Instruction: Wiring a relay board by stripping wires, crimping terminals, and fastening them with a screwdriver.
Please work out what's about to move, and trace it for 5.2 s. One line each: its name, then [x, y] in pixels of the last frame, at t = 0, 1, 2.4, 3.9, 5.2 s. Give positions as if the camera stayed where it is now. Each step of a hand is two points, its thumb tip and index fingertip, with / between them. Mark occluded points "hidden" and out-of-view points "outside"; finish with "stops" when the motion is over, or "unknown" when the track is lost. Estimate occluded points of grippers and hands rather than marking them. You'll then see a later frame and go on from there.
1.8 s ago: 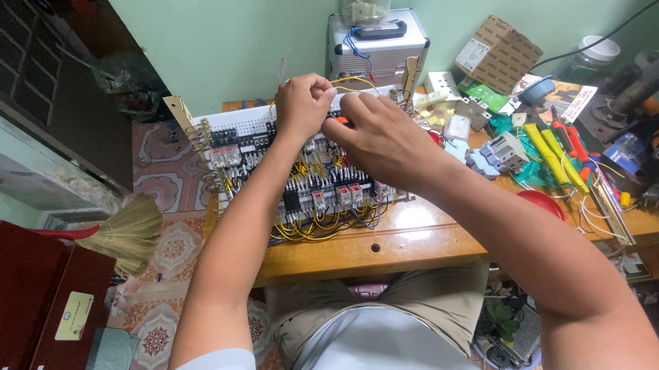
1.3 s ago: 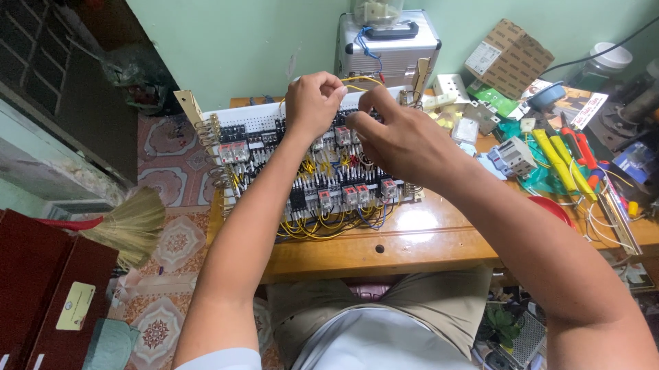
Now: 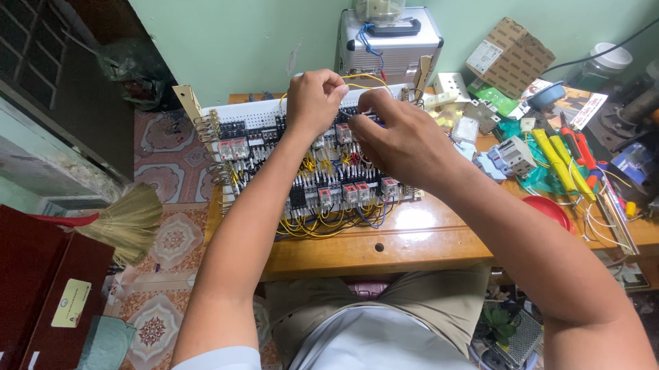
right hand: [364, 132]/[361, 131] [352, 140]/[362, 128] [360, 139]/[359, 131] [351, 128]/[364, 119] [360, 132]/[363, 116]

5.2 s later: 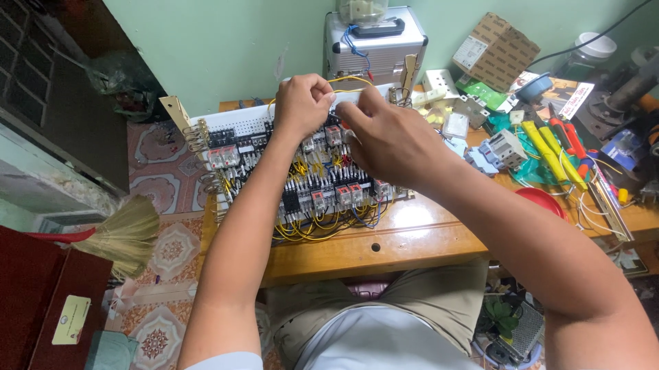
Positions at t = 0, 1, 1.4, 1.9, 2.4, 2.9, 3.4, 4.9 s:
orange and blue screwdriver: hidden [413, 55] [366, 85] [365, 85] [416, 84] [435, 159] [449, 141] [444, 188]
left hand: [329, 98]/[331, 96] [336, 93]/[330, 98] [333, 93]/[331, 94] [331, 97]/[337, 89] [333, 93]/[336, 89] [331, 90]/[333, 88] [333, 89]/[334, 88] [396, 184]/[397, 175]
right hand: [348, 134]/[349, 118] [384, 60]/[408, 66] [357, 96]/[358, 85] [368, 92]/[371, 82] [407, 97]/[413, 85] [441, 166]/[435, 161] [449, 146]/[444, 135] [409, 184]/[411, 180]

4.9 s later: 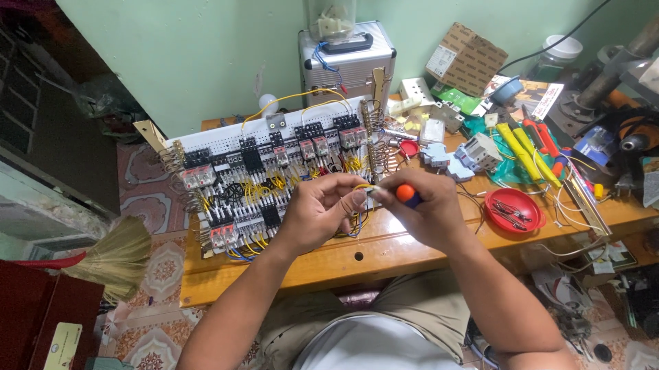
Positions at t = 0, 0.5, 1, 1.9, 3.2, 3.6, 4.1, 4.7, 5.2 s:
orange and blue screwdriver: [408, 196] [402, 194] [396, 195] [401, 218] [414, 191] [418, 184] [433, 192] [437, 163] [431, 145]
short yellow wire with white ends: [364, 187] [356, 181] [351, 182] [351, 200] [379, 172] [377, 142] [345, 98] stops
left hand: [362, 195]/[365, 186] [351, 181]/[355, 181] [360, 181]/[361, 177] [358, 204]/[359, 196] [389, 159]/[390, 155] [378, 138]/[377, 132] [343, 93]/[344, 90] [339, 93]/[343, 95] [339, 92]/[341, 95]
right hand: [374, 194]/[376, 190] [371, 191]/[365, 188] [368, 192]/[364, 195] [370, 206]/[372, 207] [392, 182]/[392, 190] [397, 174]/[391, 162] [424, 188]/[406, 172] [439, 162]/[435, 145] [441, 145]/[442, 133]

